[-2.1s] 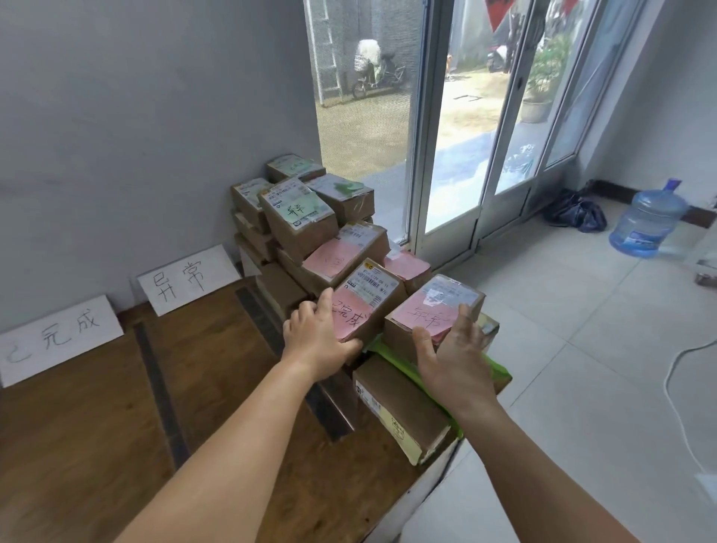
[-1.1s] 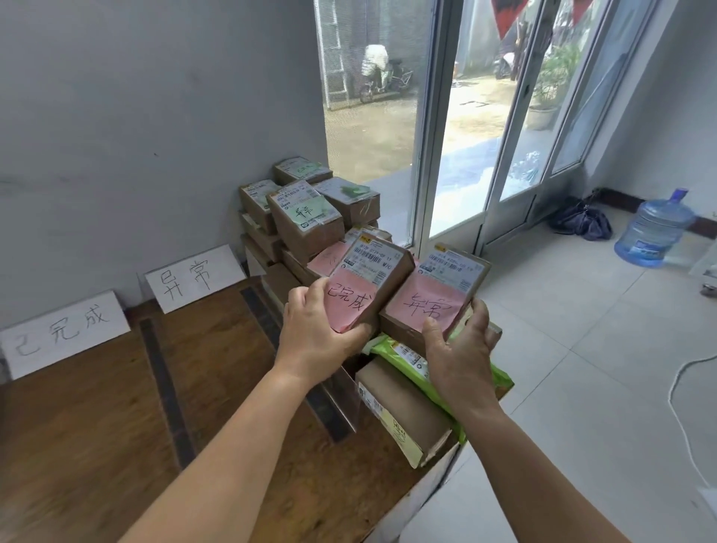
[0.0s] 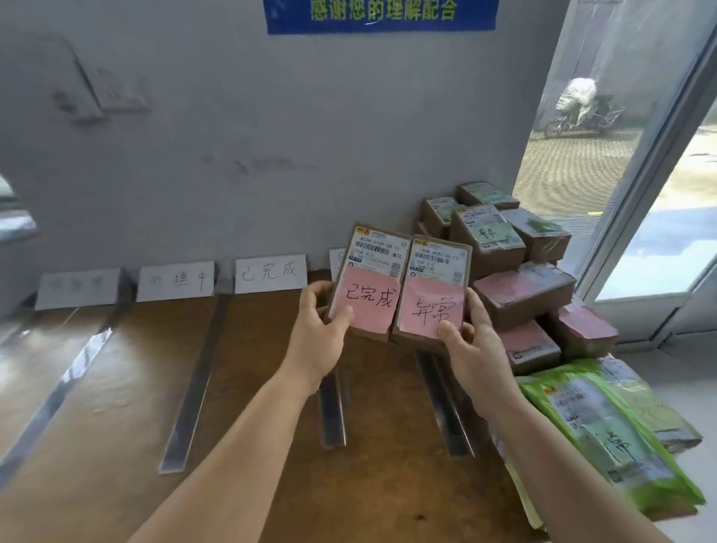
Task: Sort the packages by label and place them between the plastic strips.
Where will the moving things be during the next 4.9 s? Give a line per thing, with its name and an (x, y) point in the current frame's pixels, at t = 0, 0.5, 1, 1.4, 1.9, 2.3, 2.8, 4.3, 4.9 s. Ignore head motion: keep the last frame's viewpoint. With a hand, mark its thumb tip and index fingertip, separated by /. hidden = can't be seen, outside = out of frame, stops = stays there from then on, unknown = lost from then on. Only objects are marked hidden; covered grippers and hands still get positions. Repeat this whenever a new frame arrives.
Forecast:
small box with pink 已完成 note: (370, 282) (293, 281) (281, 301) (273, 312) (268, 314) (258, 309) (251, 302) (251, 308) (251, 308)
small box with pink 异常 note: (432, 292) (378, 283) (364, 298) (354, 300) (353, 296) (353, 295) (352, 294) (353, 301) (353, 301)
left hand: (348, 304)/(337, 284) (275, 295)/(258, 281) (271, 301)/(254, 295) (263, 311)/(249, 309) (282, 317)/(263, 304) (269, 317)/(248, 303) (289, 304)/(265, 286) (643, 470)/(587, 406) (640, 468)/(581, 420)
right hand: (440, 318)/(466, 284) (381, 295)/(402, 275) (371, 299)/(384, 287) (364, 294)/(371, 287) (353, 302)/(357, 286) (348, 312)/(349, 290) (351, 311)/(356, 286) (648, 458)/(667, 404) (640, 470)/(656, 424)

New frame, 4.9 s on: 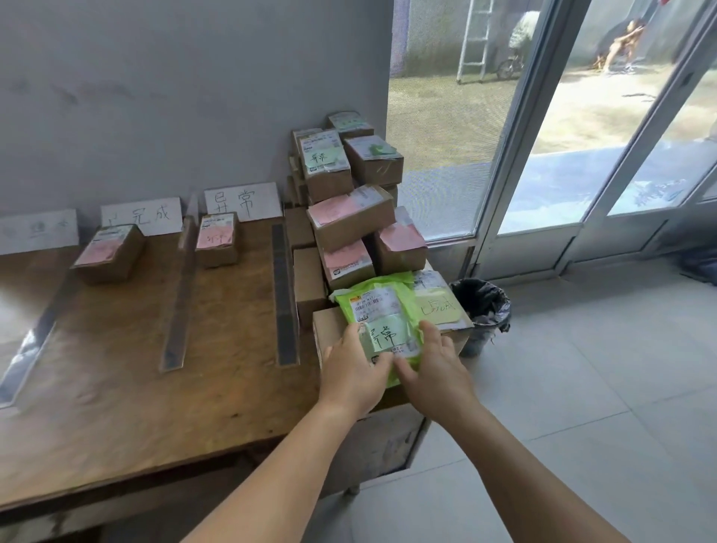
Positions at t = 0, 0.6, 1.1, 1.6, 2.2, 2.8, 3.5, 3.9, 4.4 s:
bright green mailer bag: (382, 322) (381, 325) (389, 311) (340, 272) (269, 304) (265, 328) (158, 288) (197, 270) (252, 250)
box with yellow 待处理 note: (328, 333) (328, 333) (328, 333) (328, 333) (327, 358) (345, 337) (217, 275) (251, 221) (278, 180)
left hand: (391, 348)/(363, 318) (385, 347)/(360, 336) (378, 333)/(362, 312) (317, 314)/(296, 281) (220, 357)/(198, 319) (204, 388)/(188, 347) (61, 359)/(41, 318) (131, 301)/(115, 278) (226, 256)/(218, 252)
right hand: (393, 350)/(423, 315) (401, 350)/(418, 313) (412, 343)/(421, 309) (365, 338)/(384, 297) (305, 385)/(340, 355) (348, 379)/(378, 345) (220, 321)/(235, 296) (252, 252)/(270, 229) (283, 196)/(299, 181)

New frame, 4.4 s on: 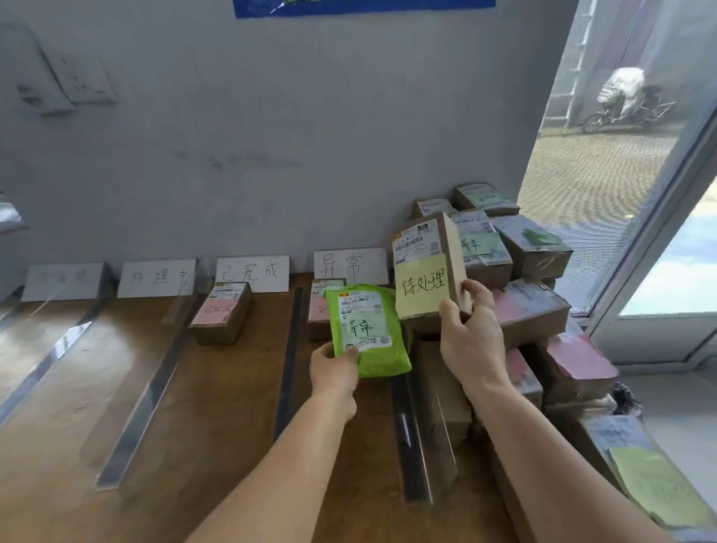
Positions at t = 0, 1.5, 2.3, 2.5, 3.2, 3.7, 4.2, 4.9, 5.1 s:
bright green mailer bag: (367, 330) (372, 323) (370, 307) stops
box with yellow 待处理 note: (429, 272) (392, 262) (397, 258) (388, 259) (199, 276) outside outside outside (10, 319)
left hand: (355, 349)/(345, 342) (360, 341)/(365, 314) (368, 301)/(348, 268) (369, 304)/(346, 262) (175, 327)/(150, 286) outside outside outside outside
right hand: (446, 299)/(461, 279) (410, 276)/(420, 269) (415, 272)/(423, 263) (409, 273)/(415, 264) (221, 298)/(234, 283) outside outside outside/(21, 317) outside/(22, 321)

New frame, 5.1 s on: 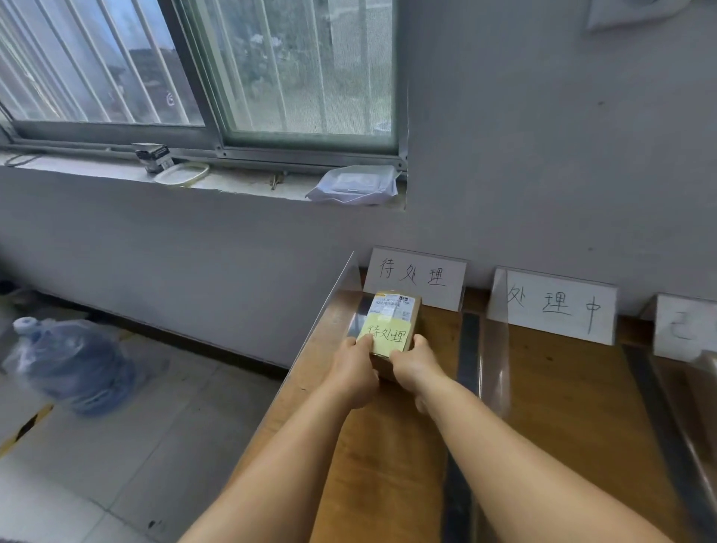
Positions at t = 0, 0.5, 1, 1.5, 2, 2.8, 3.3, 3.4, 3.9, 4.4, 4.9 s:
left hand: (372, 367)/(367, 331) (393, 377)/(388, 323) outside unknown
right hand: (397, 353)/(407, 336) (417, 371)/(438, 320) outside unknown

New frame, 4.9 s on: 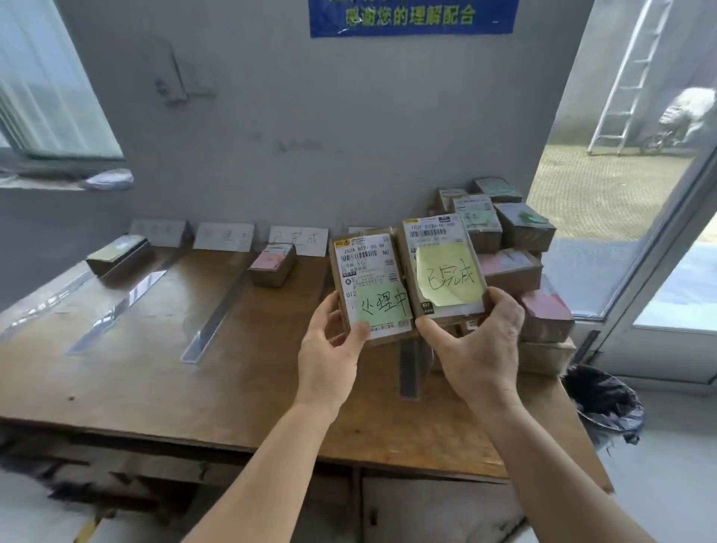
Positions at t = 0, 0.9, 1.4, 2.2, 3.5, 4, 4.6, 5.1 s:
box with green 处理中 note: (373, 286) (209, 233) (230, 223) (220, 225) (197, 257) stops
box with yellow 已完成 note: (444, 269) (274, 232) (304, 250) (301, 248) (307, 258) stops
left hand: (370, 319)/(345, 288) (185, 248)/(175, 229) (210, 231)/(204, 216) (198, 231)/(193, 221) (182, 262)/(180, 253) (182, 260)/(180, 238) (218, 317)/(227, 280) (321, 369)/(337, 326)
right hand: (420, 319)/(485, 284) (230, 249)/(289, 240) (271, 253)/(311, 251) (265, 237)/(301, 227) (190, 267)/(200, 252) (202, 261)/(217, 241) (239, 324)/(265, 290) (345, 384)/(378, 342)

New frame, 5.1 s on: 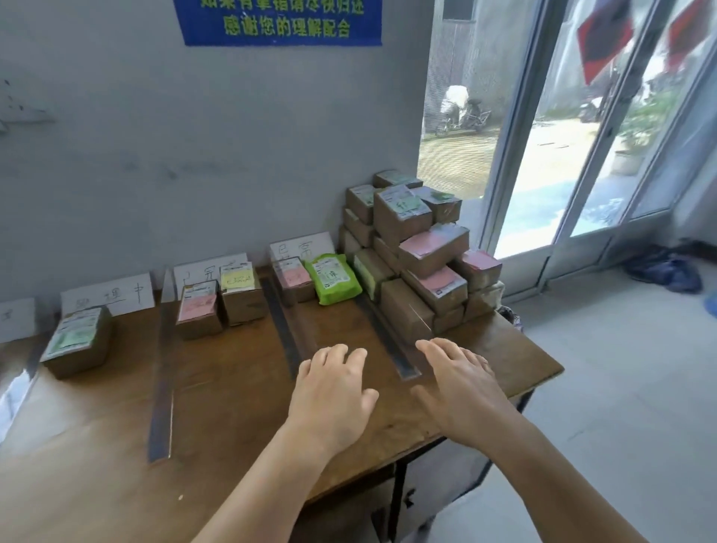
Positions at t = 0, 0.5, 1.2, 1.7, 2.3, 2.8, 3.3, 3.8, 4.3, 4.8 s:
box with green 异常 note: (402, 214) (402, 214) (402, 214) (401, 205) (404, 184) (401, 191) (399, 186) (401, 146) (314, 184) (288, 223)
box with curled green 已完成 note: (439, 204) (439, 204) (439, 204) (439, 204) (439, 204) (431, 205) (430, 198) (413, 197) (350, 207) (337, 239)
left hand: (378, 376)/(366, 332) (476, 301)/(458, 272) (416, 226)/(395, 209) (403, 207)/(384, 212) (401, 187)/(389, 182) (401, 191)/(385, 184) (400, 187)/(384, 182) (410, 156)/(392, 145) (325, 199)/(300, 183) (291, 239)/(264, 221)
right hand: (408, 378)/(413, 330) (504, 318)/(502, 284) (447, 225)/(450, 204) (417, 214)/(423, 206) (436, 184)/(436, 178) (444, 195)/(447, 216) (445, 189)/(445, 208) (421, 181)/(426, 181) (367, 201)/(370, 204) (355, 234)/(361, 235)

